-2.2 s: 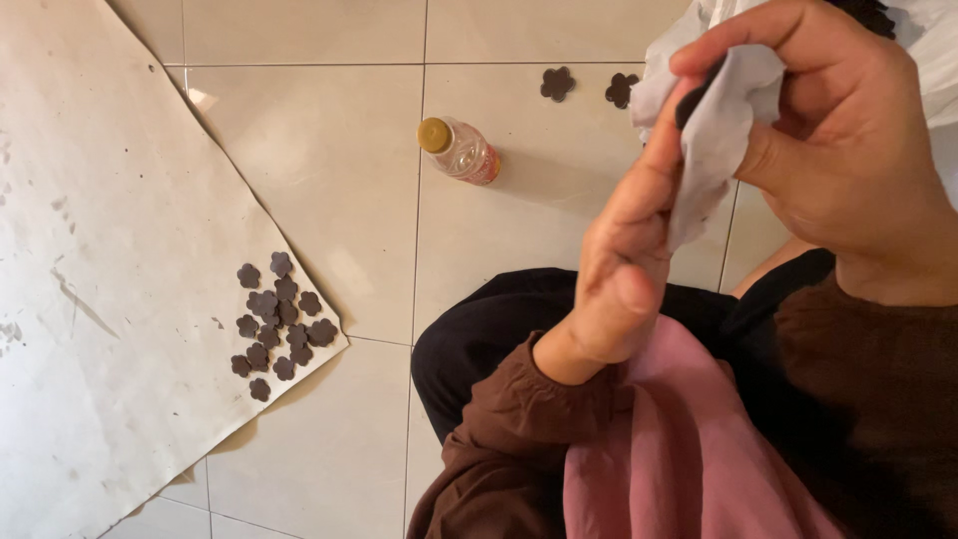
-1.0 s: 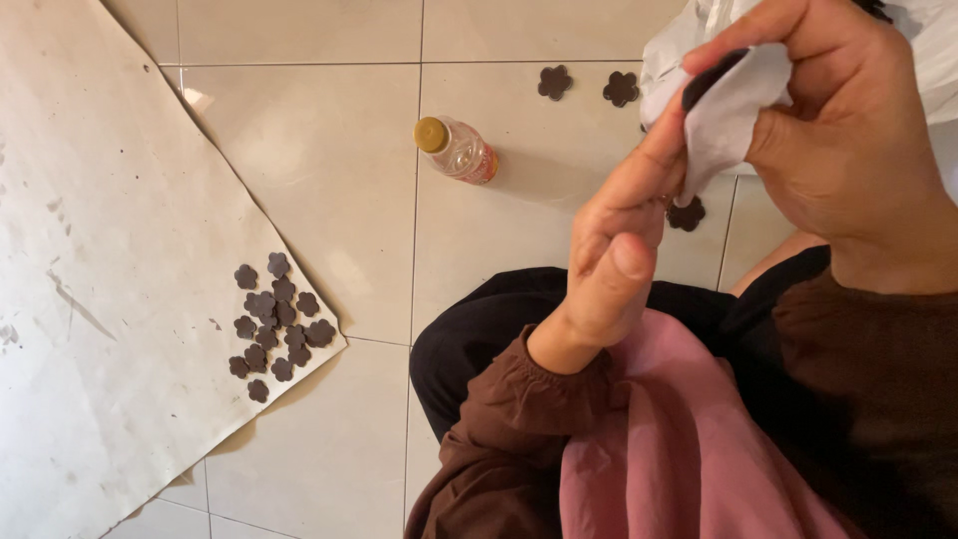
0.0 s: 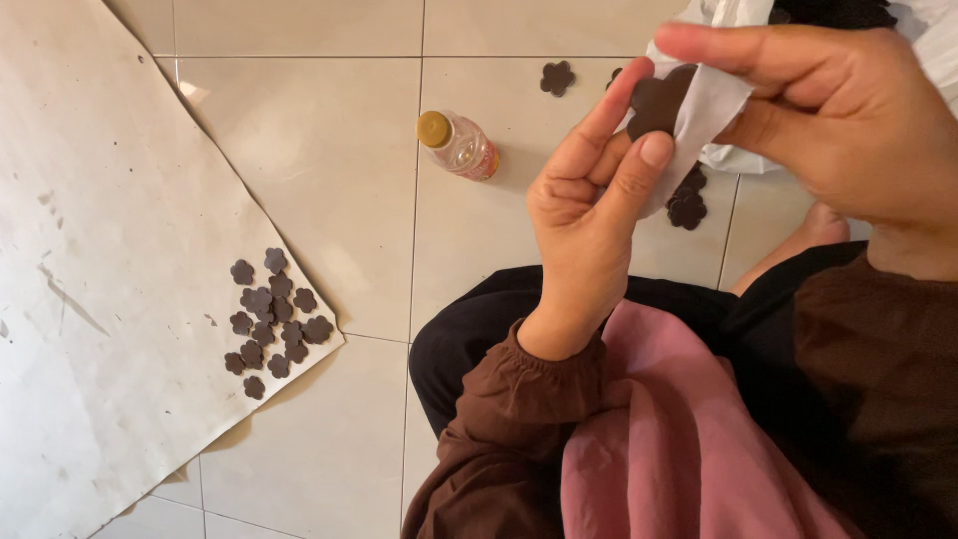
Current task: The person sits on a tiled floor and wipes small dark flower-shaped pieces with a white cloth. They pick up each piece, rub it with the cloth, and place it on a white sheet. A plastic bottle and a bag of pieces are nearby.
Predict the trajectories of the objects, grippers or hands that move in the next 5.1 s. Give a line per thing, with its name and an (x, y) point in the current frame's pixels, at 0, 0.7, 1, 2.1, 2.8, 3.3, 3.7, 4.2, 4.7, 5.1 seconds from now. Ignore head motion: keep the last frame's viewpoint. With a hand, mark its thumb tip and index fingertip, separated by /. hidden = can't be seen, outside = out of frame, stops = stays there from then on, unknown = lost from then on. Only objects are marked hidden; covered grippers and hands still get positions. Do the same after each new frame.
dark flower-shaped piece: (660, 105) (659, 131) (695, 126) (676, 129) (680, 101) (674, 62) (658, 62) (669, 51) (676, 84) (694, 126)
white cloth: (707, 111) (701, 87) (726, 63) (705, 87) (678, 64) (668, 85) (667, 101) (670, 100) (760, 55) (704, 61)
left hand: (658, 147)/(634, 81) (682, 151)/(655, 101) (702, 159)/(679, 104) (650, 126)/(662, 99) (664, 196)/(642, 74) (642, 215)/(630, 71) (633, 215)/(622, 60) (588, 197)/(624, 58) (651, 132)/(645, 87) (684, 146)/(681, 117)
right hand: (717, 114)/(684, 41) (687, 107)/(678, 68) (726, 39)/(707, 78) (689, 99)/(687, 61) (689, 85)/(691, 59) (674, 78)/(697, 70) (679, 101)/(690, 99) (672, 95)/(684, 84) (749, 83)/(757, 61) (721, 65)/(750, 58)

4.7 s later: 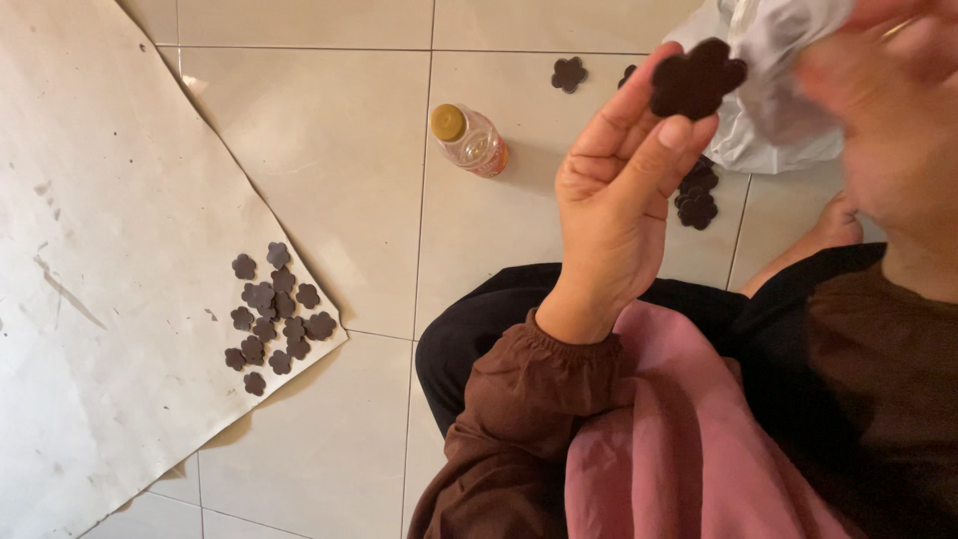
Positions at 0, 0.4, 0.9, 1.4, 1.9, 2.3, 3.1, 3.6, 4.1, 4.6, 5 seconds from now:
dark flower-shaped piece: (696, 81) (712, 124) (675, 130) (680, 98) (668, 91) (673, 94) (670, 95) (691, 119) (679, 104) (723, 143) (695, 137)
white cloth: (786, 52) (724, 58) (690, 90) (720, 99) (773, 70) (719, 82) (717, 58) (711, 98) (723, 103) (706, 78) (798, 77)
left hand: (669, 129)/(664, 83) (702, 144)/(698, 114) (681, 153)/(679, 107) (667, 130)/(660, 97) (645, 128)/(643, 92) (657, 130)/(655, 94) (655, 132)/(649, 106) (680, 140)/(681, 107) (667, 132)/(669, 95) (702, 163)/(712, 122) (685, 148)/(682, 99)
right hand: (773, 80)/(783, 58) (742, 62)/(771, 56) (713, 97)/(740, 85) (735, 73)/(741, 60) (788, 14)/outside (705, 80)/(698, 74) (704, 75)/(710, 114) (721, 76)/(702, 91) (737, 96)/(719, 77) (712, 58)/(714, 53) (876, 0)/(785, 30)

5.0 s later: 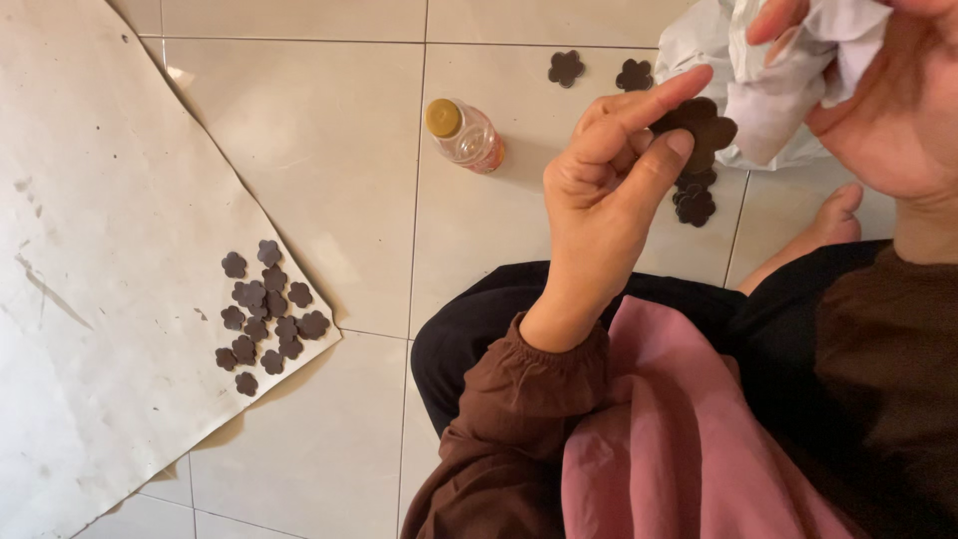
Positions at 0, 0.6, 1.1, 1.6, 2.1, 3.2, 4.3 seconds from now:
dark flower-shaped piece: (695, 133) (688, 149) (687, 138) (675, 142) (725, 148) (698, 137) (700, 149)
white cloth: (801, 72) (702, 81) (712, 124) (714, 122) (764, 101) (756, 81) (722, 121)
left hand: (685, 145)/(682, 94) (694, 151)/(638, 75) (699, 150)/(636, 60) (688, 145)/(622, 59) (715, 154)/(668, 65) (706, 154)/(636, 71) (706, 160)/(630, 56)
right hand: outside/(788, 24) (742, 105)/(737, 42) (717, 88)/(732, 110) (686, 116)/(703, 113) (784, 32)/(759, 115) (732, 104)/(687, 95) (722, 84)/(709, 101)

